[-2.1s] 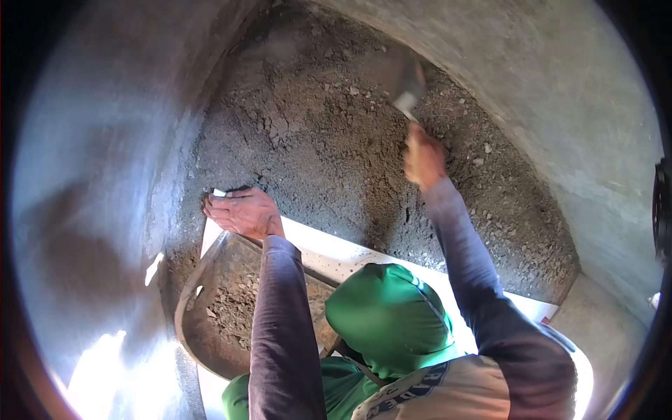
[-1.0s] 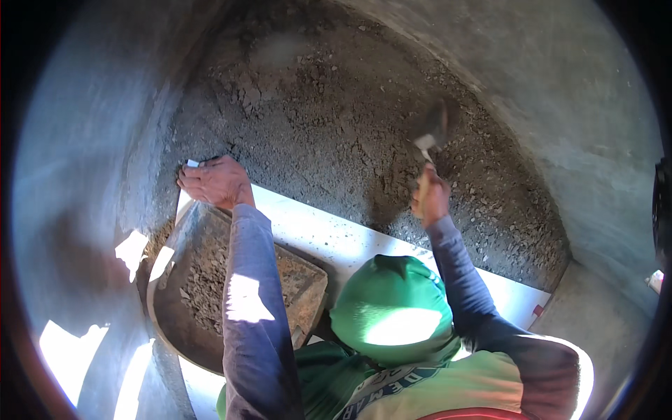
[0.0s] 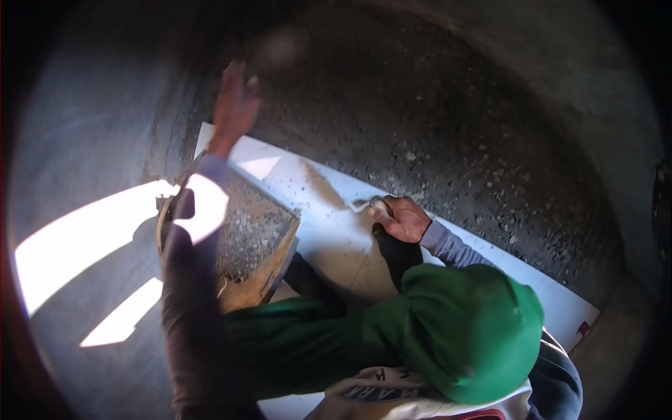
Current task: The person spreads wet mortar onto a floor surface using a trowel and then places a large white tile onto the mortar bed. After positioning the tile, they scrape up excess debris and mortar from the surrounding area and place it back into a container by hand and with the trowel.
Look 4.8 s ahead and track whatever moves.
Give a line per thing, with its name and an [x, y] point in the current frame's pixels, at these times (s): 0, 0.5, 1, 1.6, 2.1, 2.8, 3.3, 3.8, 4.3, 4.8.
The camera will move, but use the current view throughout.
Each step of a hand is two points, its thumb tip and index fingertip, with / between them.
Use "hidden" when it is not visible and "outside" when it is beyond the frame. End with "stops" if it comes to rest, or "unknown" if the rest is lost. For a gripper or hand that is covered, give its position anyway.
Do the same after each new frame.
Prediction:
pointed metal trowel: [336, 197] [419, 130] [380, 116] [337, 129] [332, 155] [331, 153] [348, 132] [387, 147] [348, 146] [340, 163]
left hand: [254, 79]/[240, 63] [213, 220]/[208, 210] [222, 223]/[218, 217] [233, 227]/[232, 216] [225, 252]/[226, 241] [229, 262]/[230, 250] [247, 256]/[245, 241] [294, 175]/[285, 149] [328, 187]/[287, 158] [331, 188]/[289, 159]
right hand: [373, 215]/[376, 211] [425, 162]/[420, 168] [401, 147]/[406, 157] [369, 151]/[378, 150] [364, 158]/[376, 157] [372, 160]/[371, 154] [383, 146]/[387, 141] [414, 162]/[415, 168] [376, 160]/[382, 158] [369, 162]/[372, 156]

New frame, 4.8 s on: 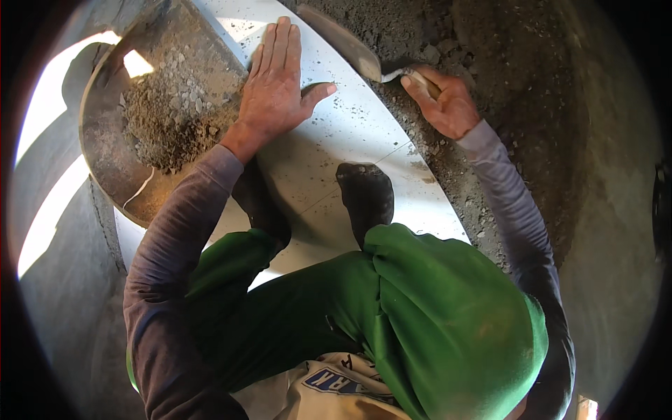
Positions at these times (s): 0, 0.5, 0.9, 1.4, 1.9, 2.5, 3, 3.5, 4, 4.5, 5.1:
pointed metal trowel: [362, 61] [370, 65] [414, 62] [413, 61] [413, 92] [411, 76] [434, 40] [494, 135] [434, 90] [427, 126] [430, 95]
left hand: [335, 87]/[296, 27] [341, 94]/[322, 45] [357, 109]/[364, 74] [340, 91]/[359, 69] [244, 73]/[258, 52] [202, 140]/[206, 116] [218, 121]/[228, 96] [219, 82]/[227, 59] [212, 82]/[219, 61] [208, 117]/[216, 98] [219, 125]/[222, 107]
right hand: [404, 82]/[406, 74] [414, 86]/[415, 78] [443, 94]/[443, 90] [442, 91]/[442, 88] [447, 122]/[449, 114] [442, 116]/[441, 118] [445, 85]/[447, 82] [487, 173]/[487, 168] [453, 157]/[465, 151] [455, 158]/[468, 148] [443, 149]/[452, 141]

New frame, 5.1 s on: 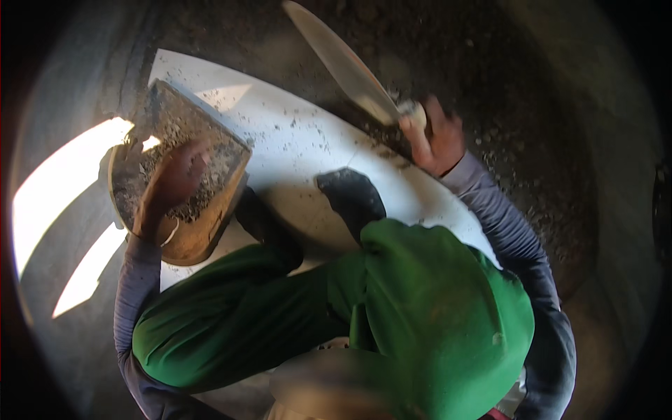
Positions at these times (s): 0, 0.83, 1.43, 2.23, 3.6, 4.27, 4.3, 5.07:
pointed metal trowel: [368, 92] [358, 104] [358, 117] [409, 152] [485, 224] [399, 116] [412, 118] [351, 71]
left hand: [214, 169]/[216, 157] [205, 162]/[206, 148] [201, 167]/[204, 155] [205, 171]/[208, 161] [199, 148]/[200, 140] [205, 142]/[206, 130] [202, 144]/[204, 132] [208, 158]/[211, 141]
right hand: [396, 133]/[409, 125] [391, 126]/[405, 120] [396, 121]/[410, 116] [447, 170]/[454, 168] [504, 238]/[511, 228] [433, 147]/[443, 148] [441, 143]/[450, 145] [388, 109]/[409, 109]

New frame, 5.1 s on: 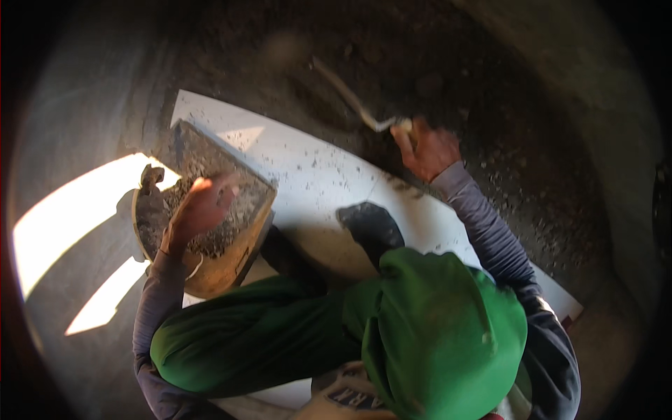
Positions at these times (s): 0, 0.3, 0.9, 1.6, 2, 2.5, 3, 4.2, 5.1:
pointed metal trowel: [360, 110] [372, 114] [469, 117] [500, 142] [310, 77] [337, 16] [396, 31] [471, 105] [451, 114]
left hand: [234, 196]/[236, 180] [233, 191]/[236, 177] [229, 186]/[231, 174] [235, 194]/[236, 182] [245, 179]/[245, 165] [209, 209]/[211, 198] [214, 193]/[217, 181] [198, 210]/[199, 198] [371, 120]/[338, 99]
right hand: [396, 143]/[415, 140] [406, 140]/[422, 142] [480, 152]/[488, 161] [492, 167]/[494, 174] [337, 100]/[351, 100] [344, 55]/[351, 64] [401, 68]/[400, 76] [465, 136]/[462, 140] [450, 150]/[447, 164]

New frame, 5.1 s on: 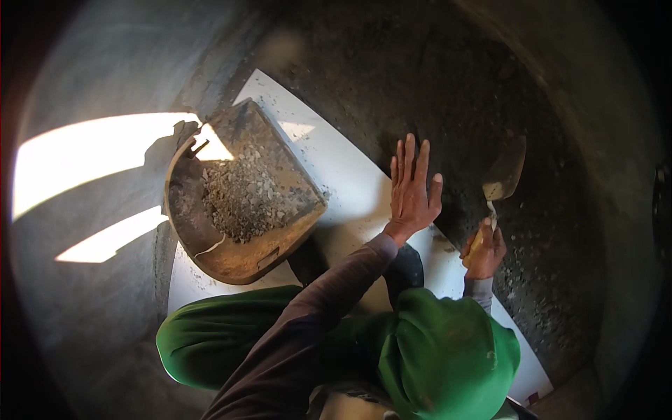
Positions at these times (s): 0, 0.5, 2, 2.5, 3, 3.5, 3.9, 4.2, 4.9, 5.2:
pointed metal trowel: [499, 185] [334, 89] outside [341, 10] [309, 2] [290, 54] [338, 11] [363, 28] [402, 13] outside
left hand: [429, 169]/[405, 138] [278, 102]/[256, 103] [263, 85]/[246, 87] [260, 85]/[243, 88] [266, 83]/[249, 86] [271, 84]/[253, 85] [266, 83]/[249, 85] [259, 88]/[243, 91] stops
right hand: [489, 218]/[481, 229] [362, 103]/[377, 119] [381, 25]/[385, 45] [353, 30]/[361, 44] [316, 21]/[327, 34] [303, 54]/[317, 65] [353, 35]/[362, 44] [379, 34]/[390, 38] [419, 13]/[435, 23] outside/[421, 1]

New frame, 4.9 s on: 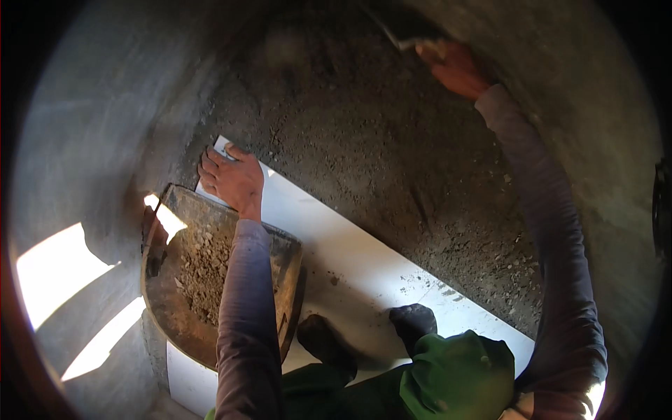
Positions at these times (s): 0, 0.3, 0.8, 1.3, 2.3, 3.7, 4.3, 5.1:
pointed metal trowel: [396, 41] [371, 12] [379, 11] [302, 31] [432, 73] [484, 131] [445, 111] [433, 80]
right hand: [420, 43]/[432, 52] [398, 24]/[415, 24] [404, 23]/[420, 23] [327, 48]/[328, 56] [431, 108]/[427, 126] [466, 153]/[457, 166] [439, 138]/[429, 155] [433, 106]/[425, 123]

